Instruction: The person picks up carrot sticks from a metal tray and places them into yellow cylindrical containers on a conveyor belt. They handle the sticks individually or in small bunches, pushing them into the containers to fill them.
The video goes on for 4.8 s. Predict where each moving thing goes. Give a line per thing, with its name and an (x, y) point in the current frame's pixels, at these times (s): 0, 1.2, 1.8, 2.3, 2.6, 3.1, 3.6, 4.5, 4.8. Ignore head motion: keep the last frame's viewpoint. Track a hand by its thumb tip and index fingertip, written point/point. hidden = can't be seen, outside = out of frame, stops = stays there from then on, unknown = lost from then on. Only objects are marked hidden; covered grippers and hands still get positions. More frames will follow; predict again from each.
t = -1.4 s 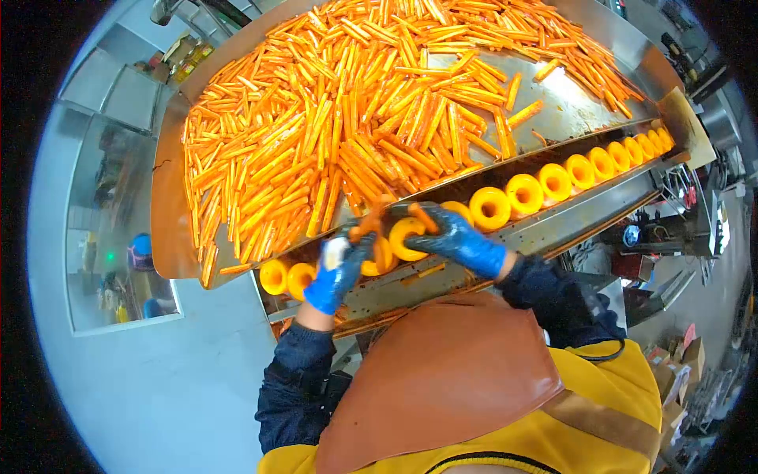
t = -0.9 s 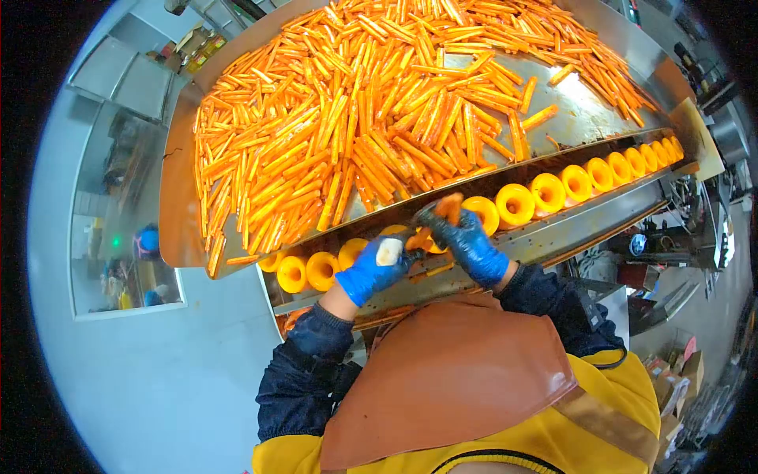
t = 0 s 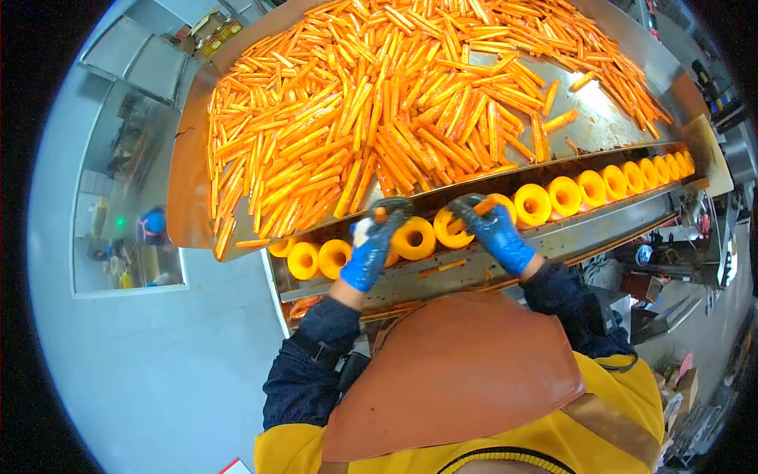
small bunch of carrot sticks: (540, 139) (546, 131) (411, 227) hidden hidden hidden hidden hidden hidden
bunch of carrot sticks: (402, 156) (402, 156) (402, 156) (402, 137) (449, 110) (413, 207) (462, 199) (444, 205) (431, 211)
left hand: (399, 213)/(403, 205) (321, 196)/(307, 176) stops
right hand: (456, 213)/(454, 208) (537, 112)/(536, 117) (403, 221)/(403, 208) (388, 150)/(387, 108) (433, 89)/(434, 77) (399, 202)/(404, 183) (455, 181)/(458, 168) (431, 196)/(429, 182) (416, 218)/(411, 200)

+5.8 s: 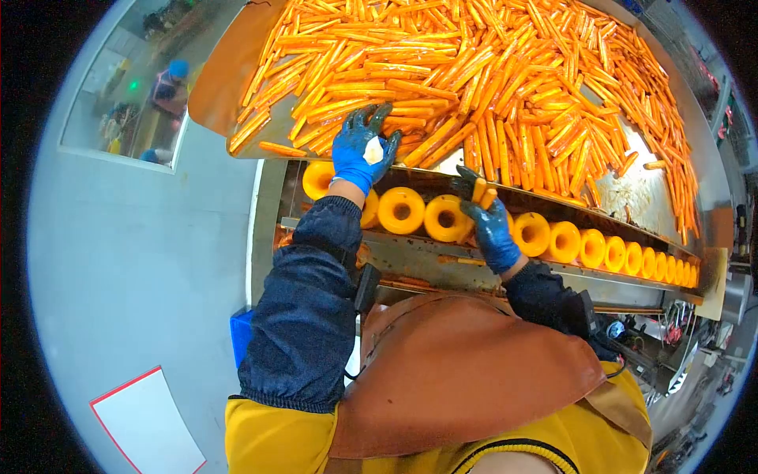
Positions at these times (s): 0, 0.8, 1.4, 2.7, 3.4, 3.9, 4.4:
bunch of carrot sticks: (480, 201) (506, 208) (531, 223) hidden hidden hidden hidden
bunch of carrot sticks: hidden hidden hidden (542, 221) (552, 227) (523, 201) hidden
right hand: (460, 202)/(460, 184) (489, 212)/(492, 201) (523, 207)/(518, 196) (534, 220)/(536, 210) (535, 214)/(544, 199) (506, 214)/(511, 210) (524, 168)/(525, 155)

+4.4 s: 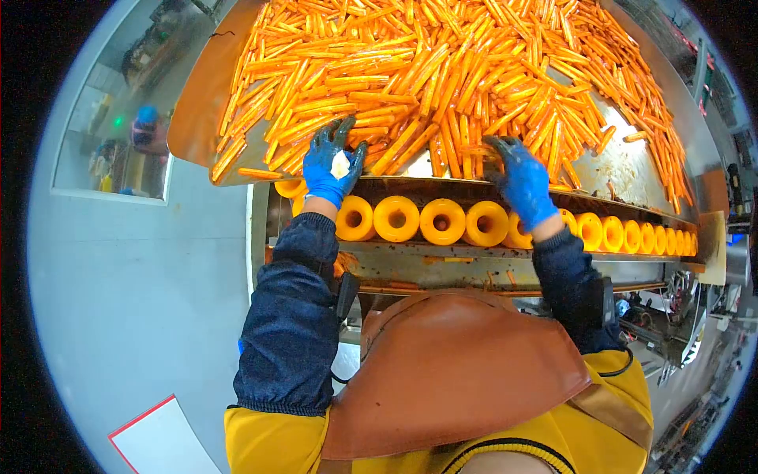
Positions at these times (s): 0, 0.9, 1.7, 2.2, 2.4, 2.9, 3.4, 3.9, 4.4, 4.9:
bunch of carrot sticks: (489, 156) (483, 190) (424, 218) hidden hidden hidden hidden hidden hidden hidden
small bunch of carrot sticks: (405, 147) (405, 147) (405, 147) (391, 153) (456, 135) (420, 210) hidden hidden hidden hidden
bunch of carrot sticks: hidden hidden hidden hidden (376, 109) (376, 109) (374, 104) (498, 88) (452, 199) (433, 180)
left hand: (364, 145)/(352, 120) (363, 146)/(353, 119) (364, 145)/(352, 118) (363, 143)/(349, 120) (361, 142)/(349, 120) (361, 143)/(348, 118) (282, 138)/(255, 139) (341, 128)/(307, 117) (321, 132)/(306, 122) (323, 134)/(307, 124)
right hand: (490, 160)/(489, 146) (474, 190)/(468, 181) (408, 219)/(403, 199) (407, 146)/(394, 137) (429, 146)/(429, 134) (398, 217)/(396, 205) (365, 127)/(351, 110) (482, 95)/(489, 86) (440, 204)/(439, 191) (409, 206)/(403, 196)

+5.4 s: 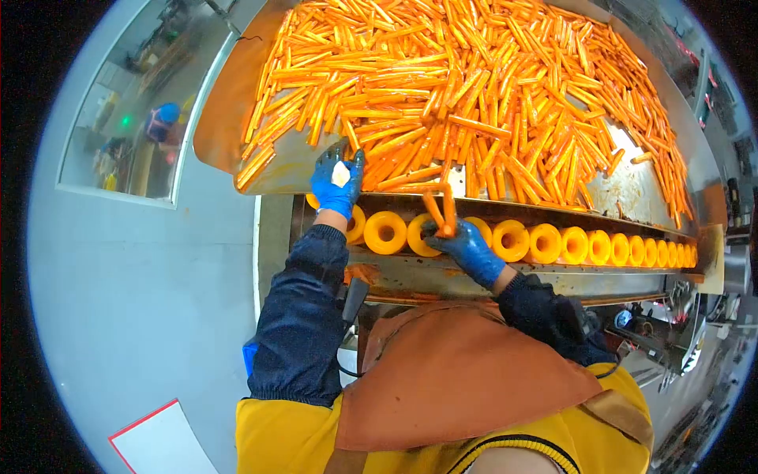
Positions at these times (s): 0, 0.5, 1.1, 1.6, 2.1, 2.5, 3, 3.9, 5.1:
bunch of carrot sticks: (442, 213) (409, 235) hidden hidden hidden hidden hidden hidden hidden
bunch of carrot sticks: hidden hidden hidden (589, 180) (584, 178) (495, 216) (431, 221) (431, 236) hidden
bunch of carrot sticks: hidden hidden (376, 172) (398, 161) (405, 160) (363, 171) (322, 226) (354, 217) (318, 216)
left hand: (360, 154)/(343, 141) (348, 244)/(345, 229) (345, 270)/(344, 257) (392, 182)/(386, 168) (406, 146)/(398, 145) (361, 157)/(360, 159) (319, 213)/(317, 207) (349, 216)/(342, 205) (331, 214)/(329, 205)
right hand: (429, 240)/(428, 229) (420, 242)/(423, 236) (455, 184)/(458, 169) (587, 155)/(594, 160) (584, 160)/(582, 165) (496, 214)/(488, 207) (417, 229)/(420, 221) (432, 233)/(433, 212) (428, 234)/(427, 217)

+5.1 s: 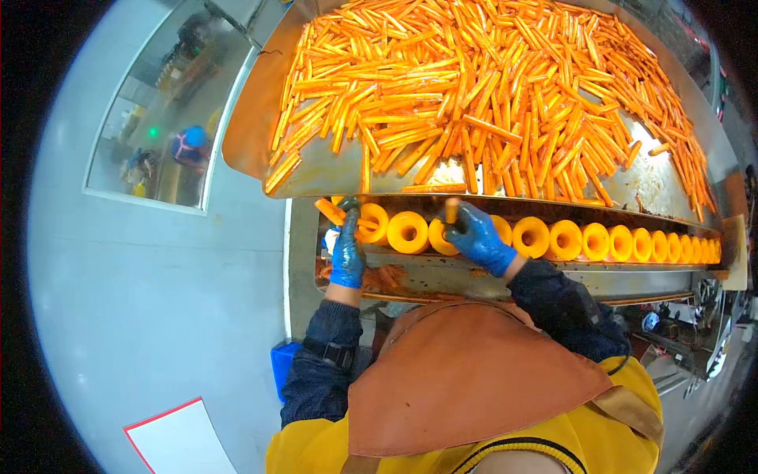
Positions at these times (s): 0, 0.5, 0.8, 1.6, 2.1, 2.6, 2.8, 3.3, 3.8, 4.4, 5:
bunch of carrot sticks: (341, 216) (356, 223) hidden hidden hidden hidden hidden hidden hidden hidden hidden
carrot stick: (366, 173) (366, 173) (366, 173) (371, 198) hidden hidden hidden hidden hidden hidden hidden
carrot stick: (434, 188) (434, 188) (434, 188) (434, 188) (414, 178) hidden hidden hidden hidden hidden hidden
bunch of carrot sticks: hidden hidden hidden (470, 158) (470, 158) (470, 158) (470, 158) (511, 167) (406, 140) (379, 233) (406, 232)
left hand: (353, 213)/(352, 205) (353, 240)/(349, 239) (359, 197)/(355, 193) (376, 205)/(365, 197) (417, 188)/(415, 180) (402, 188)/(399, 167) (464, 158)/(502, 136) (508, 151)/(515, 147) (419, 124)/(419, 124) (387, 238)/(386, 226) (421, 238)/(422, 233)
right hand: (446, 231)/(445, 214) (617, 176)/(620, 167) (613, 171)/(616, 164) stops

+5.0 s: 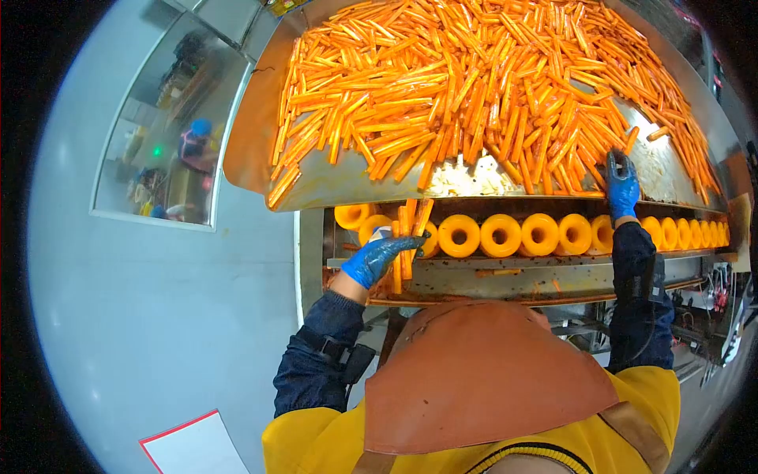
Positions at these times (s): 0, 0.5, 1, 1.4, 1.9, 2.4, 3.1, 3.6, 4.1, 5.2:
bunch of carrot sticks: (406, 237) (464, 244) (463, 239) (431, 267) (440, 222) hidden hidden hidden hidden hidden
thin carrot stick: (503, 273) (503, 273) (503, 273) (503, 273) (503, 273) (503, 273) (503, 273) (503, 273) hidden (575, 236)
bunch of carrot sticks: hidden hidden hidden hidden hidden hidden hidden (439, 131) (445, 141) (430, 151)
left hand: (419, 242)/(420, 237) (474, 261)/(474, 251) (465, 266)/(458, 263) (447, 258)/(448, 262) (454, 229)/(453, 227) (441, 223)/(435, 207) (439, 195)/(439, 188) (463, 164)/(460, 152) (449, 163)/(438, 149) (427, 167)/(422, 176)
right hand: (612, 156)/(616, 151) (484, 236)/(482, 230) (472, 252)/(475, 233) (498, 214)/(494, 207) (499, 216)/(499, 203) (491, 211)/(489, 197) (500, 244)/(500, 234) (586, 170)/(591, 160) (540, 286)/(541, 285) (577, 232)/(582, 217)

